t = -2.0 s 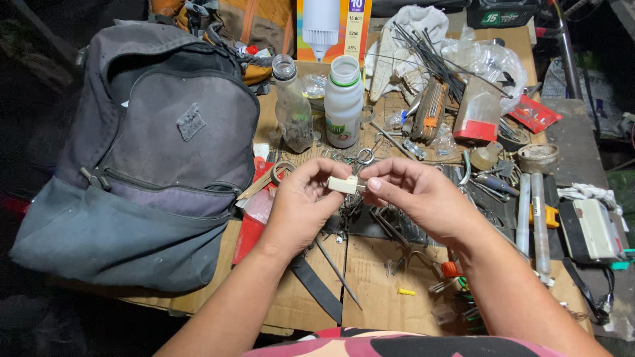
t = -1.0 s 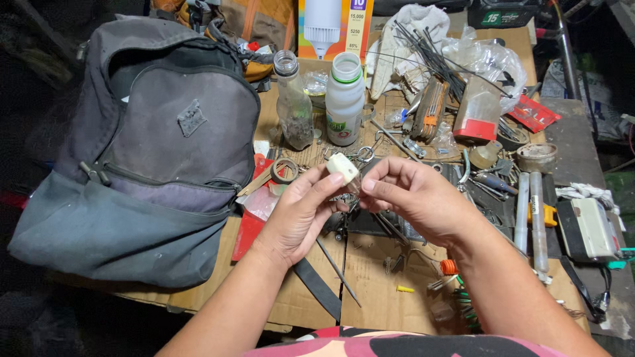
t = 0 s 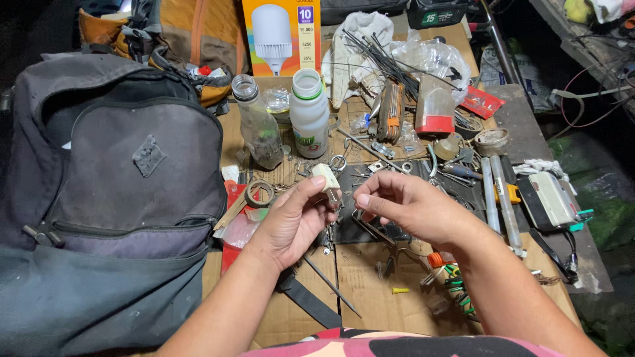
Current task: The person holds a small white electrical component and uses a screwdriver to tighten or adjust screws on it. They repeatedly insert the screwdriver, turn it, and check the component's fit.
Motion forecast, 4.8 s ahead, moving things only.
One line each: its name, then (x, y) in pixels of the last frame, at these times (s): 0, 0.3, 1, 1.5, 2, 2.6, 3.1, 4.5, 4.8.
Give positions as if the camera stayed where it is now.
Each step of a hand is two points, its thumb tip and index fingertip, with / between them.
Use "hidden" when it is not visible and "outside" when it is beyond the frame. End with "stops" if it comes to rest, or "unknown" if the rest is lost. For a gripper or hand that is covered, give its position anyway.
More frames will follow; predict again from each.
white two-prong electrical plug: (326, 178) (324, 180) (330, 186) (322, 186) (322, 192) (313, 202) (310, 185) (328, 105) (333, 106)
orange Firefly light bulb box: (283, 36) (283, 36) (283, 36) (283, 36) (283, 36) (285, 7) (280, 4) outside outside
left hand: (318, 179)/(330, 183) (315, 180)/(330, 179) (323, 191)/(330, 182) (311, 190)/(322, 186) (312, 196)/(323, 189) (304, 205)/(313, 192) (301, 187)/(310, 174) (320, 108)/(287, 56) (326, 110)/(294, 55)
right hand: (361, 200)/(357, 204) (368, 214)/(365, 208) (375, 218)/(370, 206) (365, 214)/(360, 201) (376, 190)/(377, 176) outside outside (321, 61)/(319, 38) (281, 19)/(273, 6)

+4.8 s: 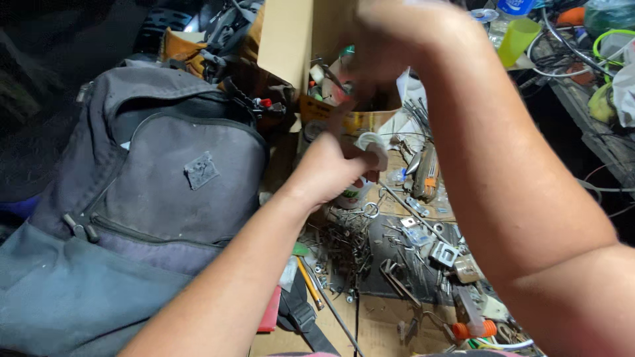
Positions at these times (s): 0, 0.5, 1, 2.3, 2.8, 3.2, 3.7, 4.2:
white two-prong electrical plug: (376, 159) (372, 159) (365, 164) (359, 166) (363, 116) (371, 99) (377, 229) (375, 259)
orange Firefly light bulb box: (332, 55) (344, 46) (348, 43) (349, 54) (349, 52) (354, 48) (362, 104) (362, 104)
green and black screwdriver: hidden hidden hidden (468, 70) (554, 142) (540, 150) (490, 204) (473, 235)
left hand: (372, 162)/(346, 106) (369, 162)/(338, 107) (364, 165)/(347, 111) (358, 171)/(346, 116) (361, 115)/(349, 69) (367, 98)/(347, 56) (371, 234)/(378, 225) (366, 261)/(372, 253)
right hand: (344, 76)/(338, 62) (342, 107)/(306, 91) (307, 106)/(307, 99) (558, 74)/(536, 72) outside/(629, 93) outside/(591, 109) (590, 145)/(526, 155) (539, 189)/(531, 198)

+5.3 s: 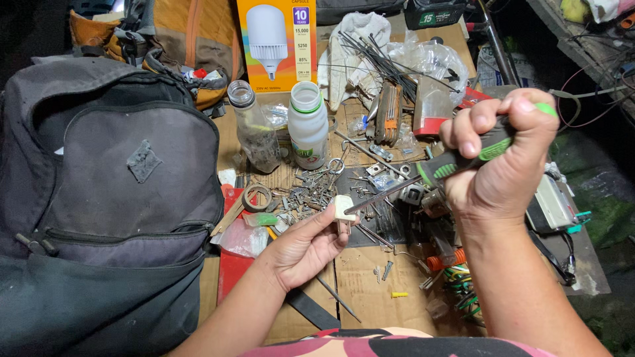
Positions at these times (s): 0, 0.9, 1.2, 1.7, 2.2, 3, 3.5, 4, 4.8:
white two-prong electrical plug: (344, 209) (332, 221) (329, 234) (335, 235) (339, 243) (334, 223) (324, 218) (318, 216) (323, 219)
green and black screwdriver: (442, 169) (422, 186) (408, 193) (422, 190) (416, 178) (426, 182) (418, 177) (400, 167) (396, 166)
left hand: (329, 207)/(345, 211) (324, 223)/(337, 220) (318, 233)/(331, 236) (317, 233)/(332, 235) (333, 245)/(344, 241) (321, 222)/(335, 224) (311, 218)/(325, 220) stops
right hand: (521, 103)/(511, 117) (479, 128)/(483, 130) (457, 139)/(456, 143) (490, 128)/(470, 134) (464, 121)/(448, 112) (528, 116)/(490, 143) (516, 119)/(478, 132) (492, 105)/(450, 90) (502, 98)/(447, 100)

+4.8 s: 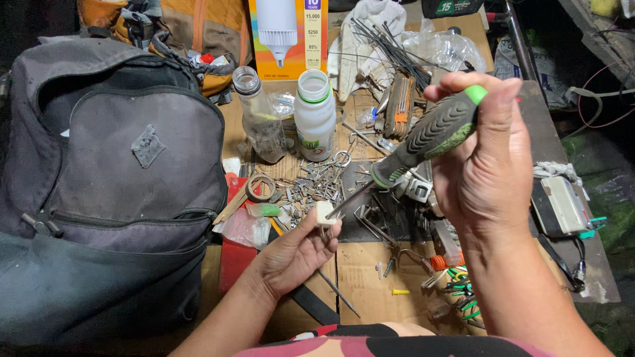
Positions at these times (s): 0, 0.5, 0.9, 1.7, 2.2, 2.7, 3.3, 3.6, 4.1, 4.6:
white two-prong electrical plug: (326, 213) (331, 220) (331, 217) (328, 218) (328, 219) (325, 218) (318, 210) (306, 212) (305, 213) (299, 209)
green and black screwdriver: (402, 161) (405, 154) (414, 166) (406, 159) (426, 163) (440, 166) (421, 175) (405, 180) (399, 218) (394, 219)
left hand: (312, 213)/(326, 212) (317, 220)/(334, 219) (316, 217)/(331, 215) (312, 218)/(330, 217) (313, 219)/(333, 217) (309, 220)/(327, 218) (308, 215)/(321, 205) (301, 222)/(307, 207) (304, 222)/(312, 209) (294, 215)/(306, 207)
right hand: (519, 91)/(458, 93) (509, 69)/(468, 71) (551, 84)/(479, 104) (512, 76)/(474, 61) (558, 82)/(506, 107) (554, 86)/(528, 115) (520, 106)/(499, 121) (456, 141)/(448, 165) (426, 227)/(421, 216) (420, 241)/(429, 210)

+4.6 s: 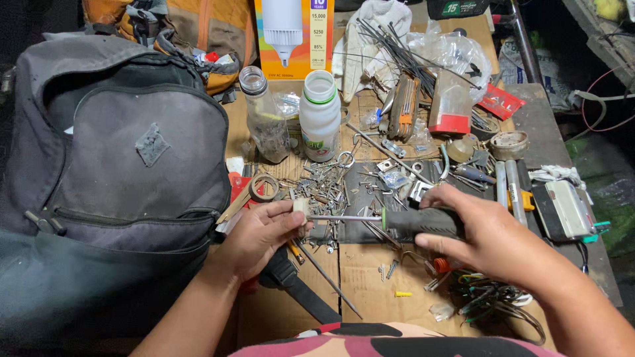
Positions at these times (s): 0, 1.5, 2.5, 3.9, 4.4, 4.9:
white two-prong electrical plug: (302, 209) (307, 218) (306, 217) (307, 214) (305, 210) (348, 213)
green and black screwdriver: (397, 220) (399, 218) (397, 227) (410, 191) (443, 204) (394, 215)
left hand: (297, 215)/(308, 207) (302, 220)/(309, 221) (301, 219)/(309, 220) (298, 217)/(310, 212) (289, 212)/(315, 202) (346, 233)/(345, 203)
right hand: (422, 243)/(431, 212) (429, 233)/(425, 203) (422, 245)/(415, 212) (478, 159)/(475, 138) (494, 136)/(490, 136) (353, 230)/(352, 199)

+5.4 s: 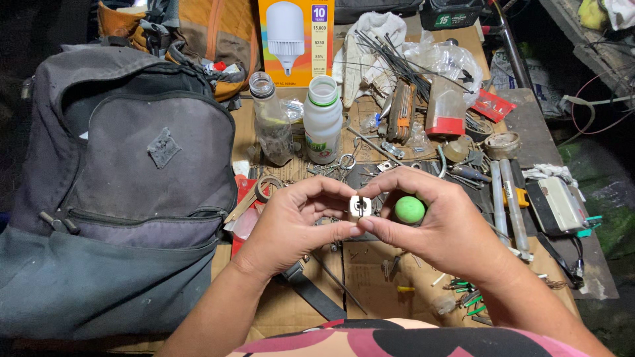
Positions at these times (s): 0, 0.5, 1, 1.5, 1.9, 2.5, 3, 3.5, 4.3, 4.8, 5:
white two-prong electrical plug: (360, 206) (362, 204) (327, 207) (330, 210) (315, 214) (320, 225) (316, 221) (317, 218) (330, 227) stops
green and black screwdriver: (408, 210) (412, 207) (467, 163) (434, 177) (407, 182) (409, 196) (405, 201) (405, 189) (414, 194) (416, 185) (419, 195)
left hand: (352, 229)/(352, 195) (354, 228)/(355, 195) (314, 210)/(326, 208) (317, 212)/(333, 213) (305, 214)/(318, 216) (309, 225)/(320, 225) (305, 222)/(317, 222) (306, 218)/(318, 218) (321, 227)/(333, 230) (317, 226)/(328, 227) (315, 225)/(326, 227)
right hand: (367, 225)/(364, 197) (370, 221)/(367, 196) (572, 92)/(558, 118) (526, 102)/(514, 115) (469, 128)/(452, 155) (451, 188)/(441, 175) (445, 204)/(434, 177) (446, 164)/(446, 145) (480, 148)/(463, 151) (485, 149)/(466, 141) (495, 160)/(472, 153)

